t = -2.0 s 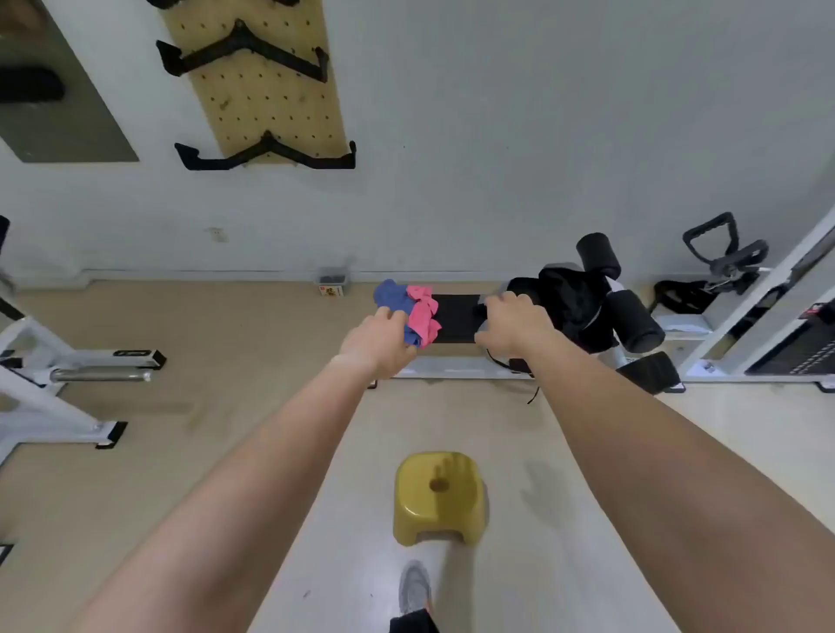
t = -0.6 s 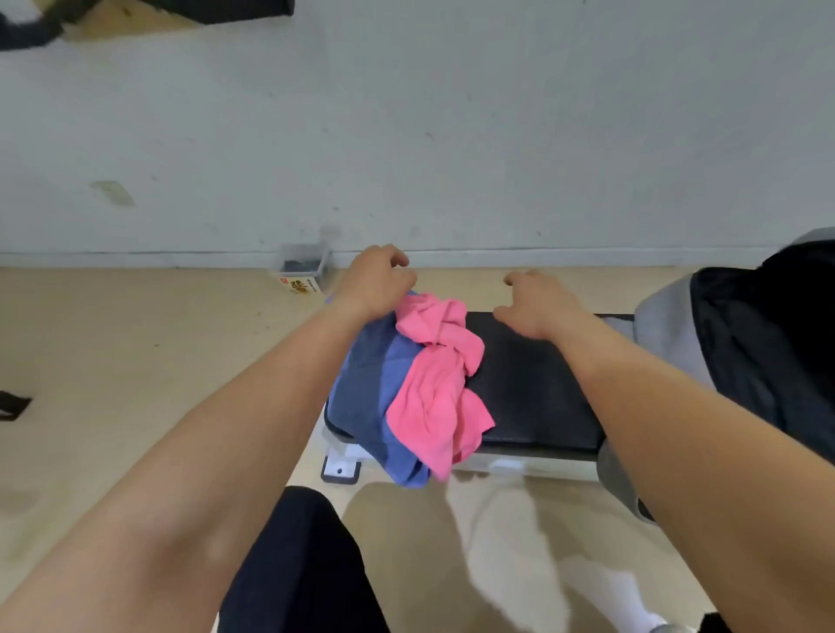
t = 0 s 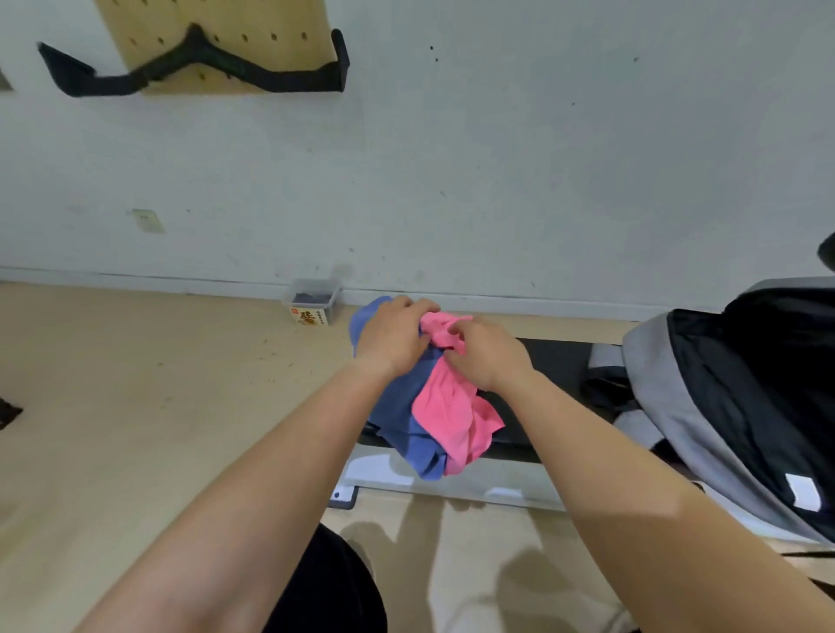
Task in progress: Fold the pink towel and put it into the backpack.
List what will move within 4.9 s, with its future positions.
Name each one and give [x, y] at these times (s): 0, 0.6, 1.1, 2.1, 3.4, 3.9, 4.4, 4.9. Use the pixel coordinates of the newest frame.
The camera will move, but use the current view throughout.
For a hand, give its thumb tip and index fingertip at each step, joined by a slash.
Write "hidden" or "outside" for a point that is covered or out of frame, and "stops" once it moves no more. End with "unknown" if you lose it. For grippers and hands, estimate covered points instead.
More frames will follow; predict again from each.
pink towel: [451, 385] [471, 353] [571, 323] [524, 336] [536, 318] [546, 349] [533, 375] [546, 373]
left hand: [425, 337]/[433, 310] [484, 276]/[482, 282] [525, 225]/[550, 219] [406, 229]/[409, 232] [474, 219]/[473, 223] [494, 338]/[495, 332] [524, 366]/[544, 353] [551, 363]/[546, 358]
right hand: [451, 354]/[451, 343] [522, 252]/[509, 255] [597, 186]/[602, 190] [599, 328]/[580, 320] [634, 282]/[636, 294] [596, 342]/[618, 352] [551, 355]/[559, 364] [559, 355]/[563, 351]

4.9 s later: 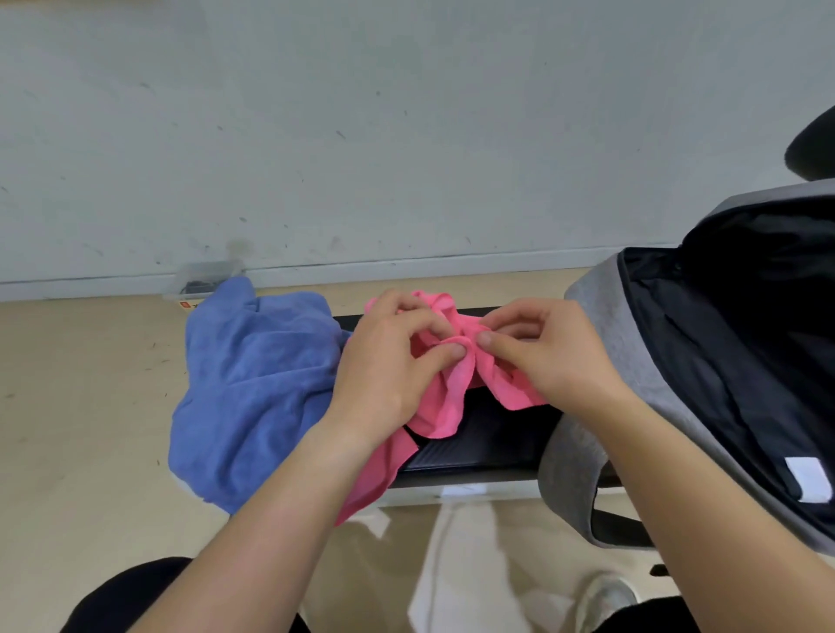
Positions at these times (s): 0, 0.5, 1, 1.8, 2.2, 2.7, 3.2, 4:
pink towel: [457, 365] [462, 372] [463, 374] [561, 343] [546, 339] [505, 324] [503, 321] [500, 250]
left hand: [462, 349]/[455, 343] [476, 340]/[477, 341] [487, 358]/[493, 329] [505, 232]/[476, 214] [432, 316]/[445, 301] [305, 281]/[301, 264] [319, 263]/[308, 262] outside
right hand: [471, 336]/[476, 331] [484, 340]/[480, 336] [488, 358]/[488, 356] [598, 56]/[580, 51] [629, 80]/[613, 75] [694, 119]/[679, 117] [727, 99]/[699, 109] outside

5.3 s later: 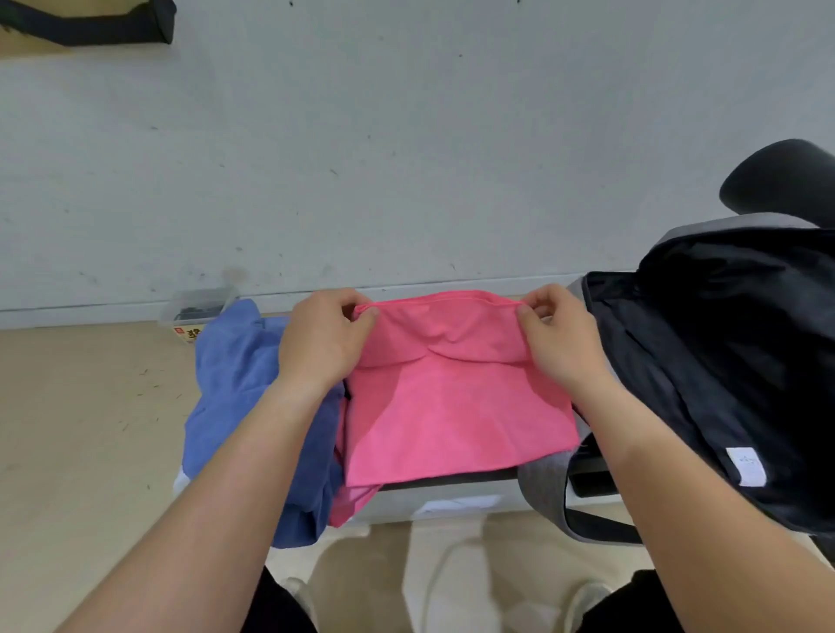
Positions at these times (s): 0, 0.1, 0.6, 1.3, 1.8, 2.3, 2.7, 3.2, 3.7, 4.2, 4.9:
pink towel: [454, 389] [453, 381] [455, 316] [464, 365] [449, 367] [444, 367] [441, 370] [441, 377] [438, 380] stops
left hand: [370, 307]/[375, 314] [365, 283]/[369, 290] [350, 237]/[357, 243] [477, 407]/[476, 369] [543, 381]/[526, 380] [515, 377]/[515, 375] [535, 372]/[538, 367] [535, 369]/[543, 370] [535, 358]/[533, 370] [528, 370]/[535, 366] [550, 383]/[545, 374]
right hand: [525, 306]/[523, 307] [526, 281]/[524, 281] [558, 218]/[557, 221] [559, 398]/[551, 395] [569, 408]/[559, 387] [541, 411]/[528, 406] [551, 379]/[546, 383] [546, 370]/[555, 379] [545, 370]/[542, 369] [546, 380]/[558, 381] [545, 379]/[555, 380]

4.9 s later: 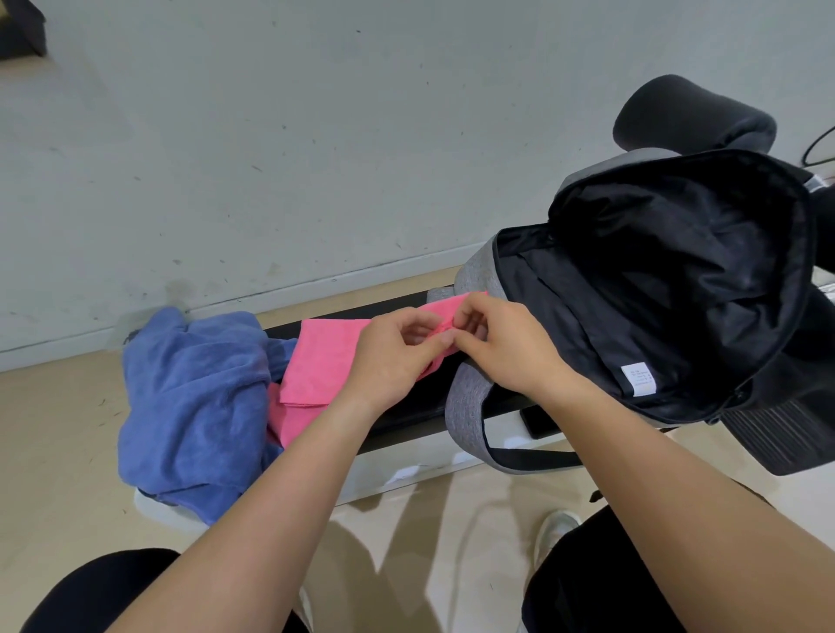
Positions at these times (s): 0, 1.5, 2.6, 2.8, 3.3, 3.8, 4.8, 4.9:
pink towel: [347, 352] [370, 272] [367, 349] [359, 324] [356, 358] [355, 361] [381, 397] [383, 397]
left hand: [452, 334]/[448, 327] [272, 124]/[276, 128] [297, 262]/[301, 262] [294, 250]/[300, 249] [304, 346]/[317, 342] [310, 395]/[318, 399] [348, 367]/[355, 353] [339, 368]/[353, 345]
right hand: [449, 332]/[458, 330] [440, 129]/[437, 130] [381, 241]/[376, 244] [381, 233]/[374, 233] [404, 332]/[395, 331] [399, 387]/[402, 385] [385, 378]/[386, 338] [394, 360]/[387, 334]

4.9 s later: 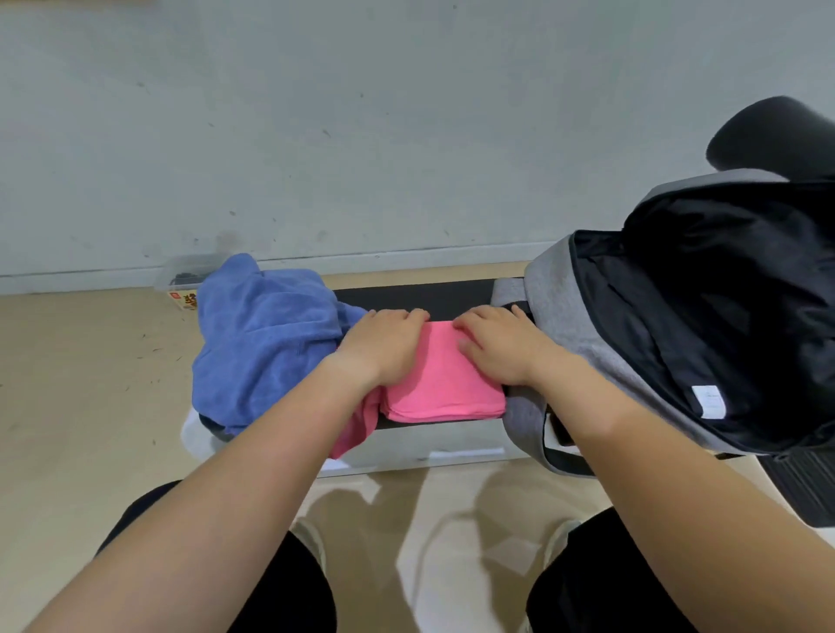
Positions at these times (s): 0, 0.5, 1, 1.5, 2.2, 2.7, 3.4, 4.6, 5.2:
pink towel: [442, 375] [443, 368] [436, 336] [435, 335] [439, 335] [441, 351] [438, 353] [482, 368] [667, 300]
left hand: [407, 338]/[419, 319] [421, 354]/[418, 332] [395, 317]/[397, 303] [395, 319]/[401, 301] [392, 320]/[399, 307] [397, 366]/[404, 354] [428, 334]/[425, 315] [477, 386]/[461, 345] [624, 279]/[604, 264]
right hand: [461, 340]/[453, 314] [468, 369]/[457, 316] [450, 326]/[464, 297] [468, 316]/[463, 298] [476, 321]/[473, 312] [463, 362]/[483, 362] [453, 342]/[442, 309] [502, 386]/[501, 350] [686, 301]/[702, 281]

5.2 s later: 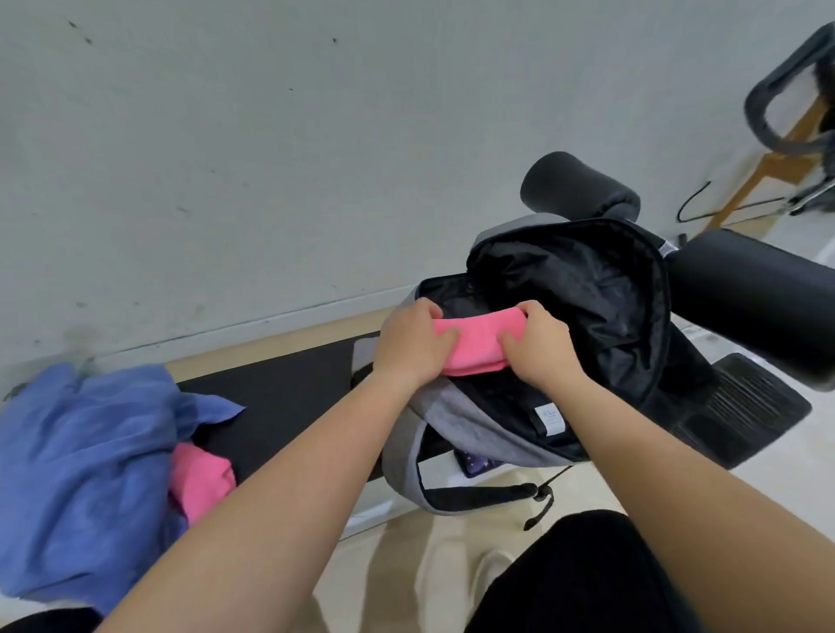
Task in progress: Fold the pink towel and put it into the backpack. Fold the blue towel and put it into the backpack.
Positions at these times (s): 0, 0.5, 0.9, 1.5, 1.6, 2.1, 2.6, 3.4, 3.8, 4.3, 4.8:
pink towel: [479, 341] [480, 338] [468, 327] [437, 294] [438, 292] [437, 293] [444, 286] [322, 338] stops
blue towel: [89, 476] [89, 476] [89, 476] [89, 476] [89, 476] [89, 476] [89, 476] [176, 464] [171, 450] [197, 401] [247, 337]
gray backpack with black lining: [548, 339] [550, 344] [546, 343] [531, 343] [531, 341] [527, 341] [418, 359] stops
left hand: [452, 325]/[437, 312] [415, 347]/[433, 325] [403, 331]/[407, 327] [413, 311]/[400, 311] [416, 300]/[410, 284] [417, 287]/[432, 284] [351, 299]/[349, 291] [75, 434]/[64, 435] [40, 422]/[27, 404] outside [10, 244]/[7, 247]
right hand: [506, 333]/[518, 312] [473, 353]/[476, 340] [474, 360]/[456, 320] [449, 326]/[438, 289] [447, 316]/[441, 284] [441, 311]/[443, 289] [396, 295]/[404, 273] [128, 431]/[135, 416] [109, 346]/[117, 353] [112, 273]/[129, 285] [164, 138]/[178, 153]

